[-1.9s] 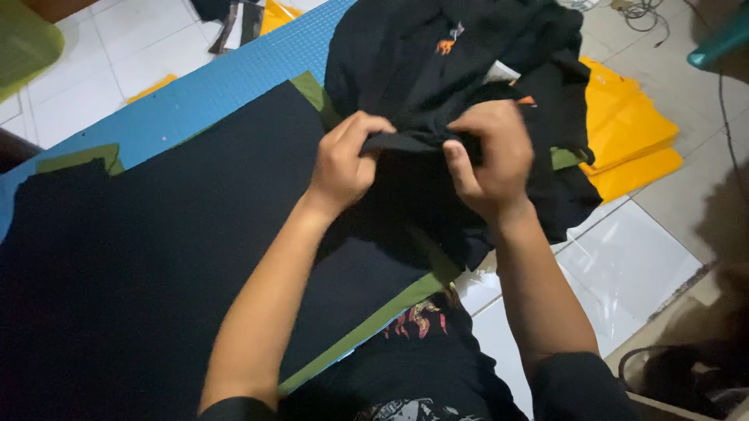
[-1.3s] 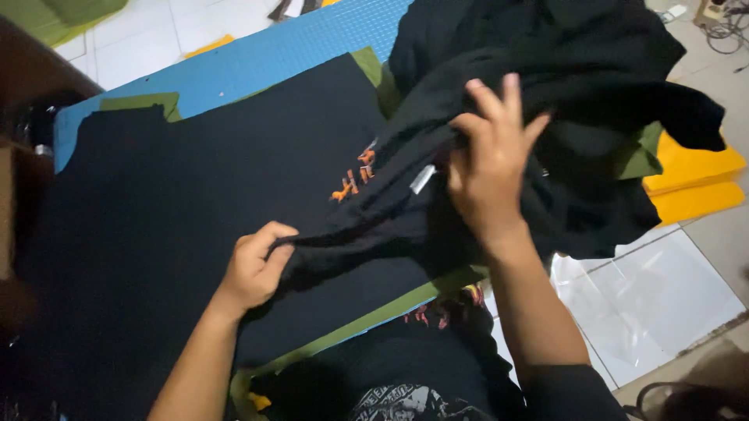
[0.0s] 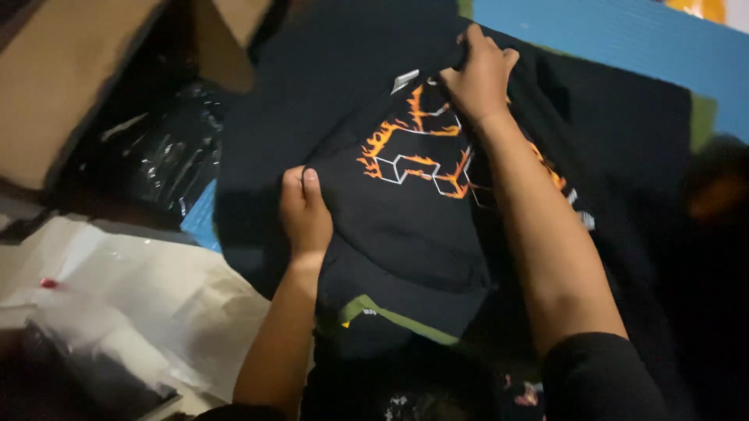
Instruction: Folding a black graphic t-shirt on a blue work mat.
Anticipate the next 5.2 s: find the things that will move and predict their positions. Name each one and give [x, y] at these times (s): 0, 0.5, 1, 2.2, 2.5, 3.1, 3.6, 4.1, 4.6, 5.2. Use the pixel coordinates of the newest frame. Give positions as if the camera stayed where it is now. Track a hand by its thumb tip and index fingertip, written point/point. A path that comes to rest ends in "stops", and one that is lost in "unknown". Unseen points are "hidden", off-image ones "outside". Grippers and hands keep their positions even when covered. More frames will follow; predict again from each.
black t-shirt with flaming 1927 print: [468, 187] [433, 171] [426, 157] [396, 169] [405, 183] [399, 175] [404, 172] [412, 176] [412, 161] [419, 167]
left hand: [307, 174]/[311, 173] [254, 177]/[254, 192] [249, 155]/[243, 165] [227, 164]/[225, 172] [308, 71]/[274, 49] [273, 53]/[269, 70] [289, 52]/[268, 62] [319, 35]/[305, 8] [294, 25]/[298, 22] [293, 21]/[292, 16]
right hand: [451, 69]/[461, 49] [427, 65]/[439, 71] [401, 22]/[396, 7] [299, 26]/[324, 17] [296, 30]/[330, 27] [291, 26]/[319, 26] [310, 28]/[326, 26] [323, 34]/[343, 35] [403, 13]/[416, 9] outside

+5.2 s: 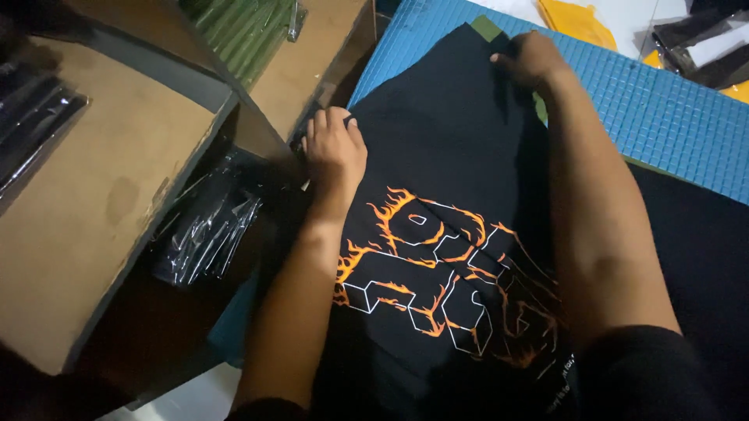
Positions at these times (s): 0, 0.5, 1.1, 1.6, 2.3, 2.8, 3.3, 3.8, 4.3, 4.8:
black t-shirt with flaming 1927 print: [474, 281] [480, 275] [475, 277] [479, 283] [504, 294] [506, 282] [515, 299] [550, 355] [538, 361] [537, 347]
left hand: [350, 123]/[349, 117] [344, 120]/[342, 122] [346, 118]/[341, 121] [353, 126]/[345, 125] [350, 123]/[346, 124] [348, 126]/[341, 123] [357, 129]/[355, 120] [341, 321]/[331, 323] [322, 351]/[321, 352] [309, 338]/[300, 344]
right hand: [494, 58]/[511, 58] [490, 21]/[510, 45] [491, 38]/[502, 30] [539, 163]/[576, 150] outside outside [716, 308]/outside outside outside outside

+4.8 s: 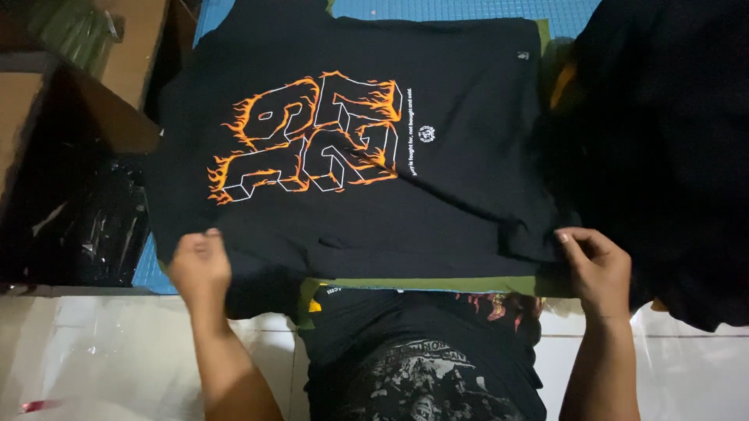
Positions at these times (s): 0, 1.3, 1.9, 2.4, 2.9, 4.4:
black t-shirt with flaming 1927 print: [357, 140] [346, 147] [337, 147] [341, 143] [342, 143] [354, 145]
left hand: [211, 232]/[210, 246] [181, 284]/[188, 272] [171, 265]/[186, 275] [140, 216]/[143, 224] [139, 161]/[138, 171] [192, 55]/[185, 56]
right hand: [561, 236]/[558, 233] [382, 259]/[373, 242] [265, 294]/[259, 286] [278, 293]/[265, 286] [280, 294]/[268, 286] [523, 6]/[530, 5]

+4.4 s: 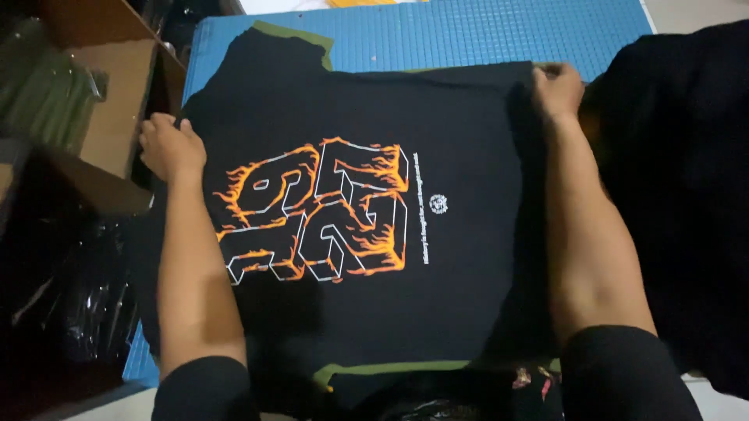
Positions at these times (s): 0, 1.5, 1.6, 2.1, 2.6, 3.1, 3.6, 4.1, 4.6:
black t-shirt with flaming 1927 print: [357, 210] [345, 209] [347, 209] [345, 205] [341, 204] stops
left hand: [181, 122]/[174, 122] [361, 67]/[349, 69] [355, 61]/[347, 66] [355, 60]/[348, 63] [364, 67]/[346, 74] [365, 66]/[346, 80] [359, 63]/[339, 77] [420, 91]/[414, 73] [533, 70]/[536, 44]
right hand: [535, 66]/[542, 64] [554, 49]/[560, 65] [560, 46]/[564, 64] [558, 50]/[575, 39] [552, 43]/[551, 40] [513, 56]/[528, 53] [550, 53]/[557, 58] [532, 68]/[559, 49] [542, 87]/[545, 78]

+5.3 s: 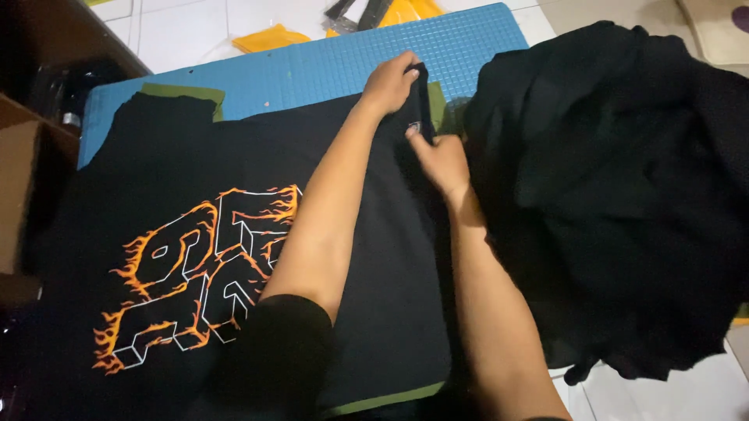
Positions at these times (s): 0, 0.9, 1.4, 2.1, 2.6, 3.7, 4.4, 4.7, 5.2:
black t-shirt with flaming 1927 print: [252, 257] [258, 251] [259, 252] [260, 253] [257, 263] [258, 276] [250, 267] [266, 251] [253, 259]
left hand: [417, 71]/[416, 69] [411, 73]/[413, 71] [411, 76]/[410, 74] [411, 111]/[407, 101] [404, 142]/[403, 118] outside [114, 346]/[92, 343] [56, 273]/[35, 289] [132, 228]/[98, 200]
right hand: [408, 131]/[440, 156] [407, 250]/[422, 225] [436, 280]/[445, 271] [457, 326]/[492, 338] [509, 382]/[513, 399] [538, 368]/[536, 383] [441, 336]/[447, 311] [328, 200]/[329, 161] [290, 193]/[289, 150]

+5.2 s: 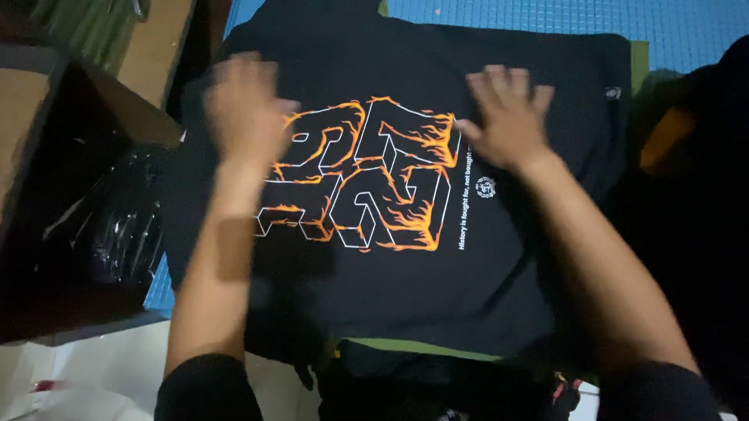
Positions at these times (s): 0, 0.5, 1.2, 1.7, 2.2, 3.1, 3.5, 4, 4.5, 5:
crumpled black t-shirt: [708, 210] [708, 210] [708, 210] [708, 210] [708, 210] [708, 210] [708, 210] [708, 210] outside outside
left hand: [289, 106]/[270, 65] [308, 73]/[283, 36] [298, 91]/[267, 58] [323, 186]/[315, 143] [354, 254]/[346, 205] [367, 334]/[386, 312] [329, 328]/[310, 299] [492, 307]/[486, 247] outside outside
right hand: [459, 122]/[472, 74] [546, 61]/[573, 30] [563, 121]/[590, 91] [584, 309]/[597, 272] [624, 311]/[644, 341] [539, 373]/[555, 327] [588, 391]/[597, 363] [677, 329]/[687, 324] outside outside

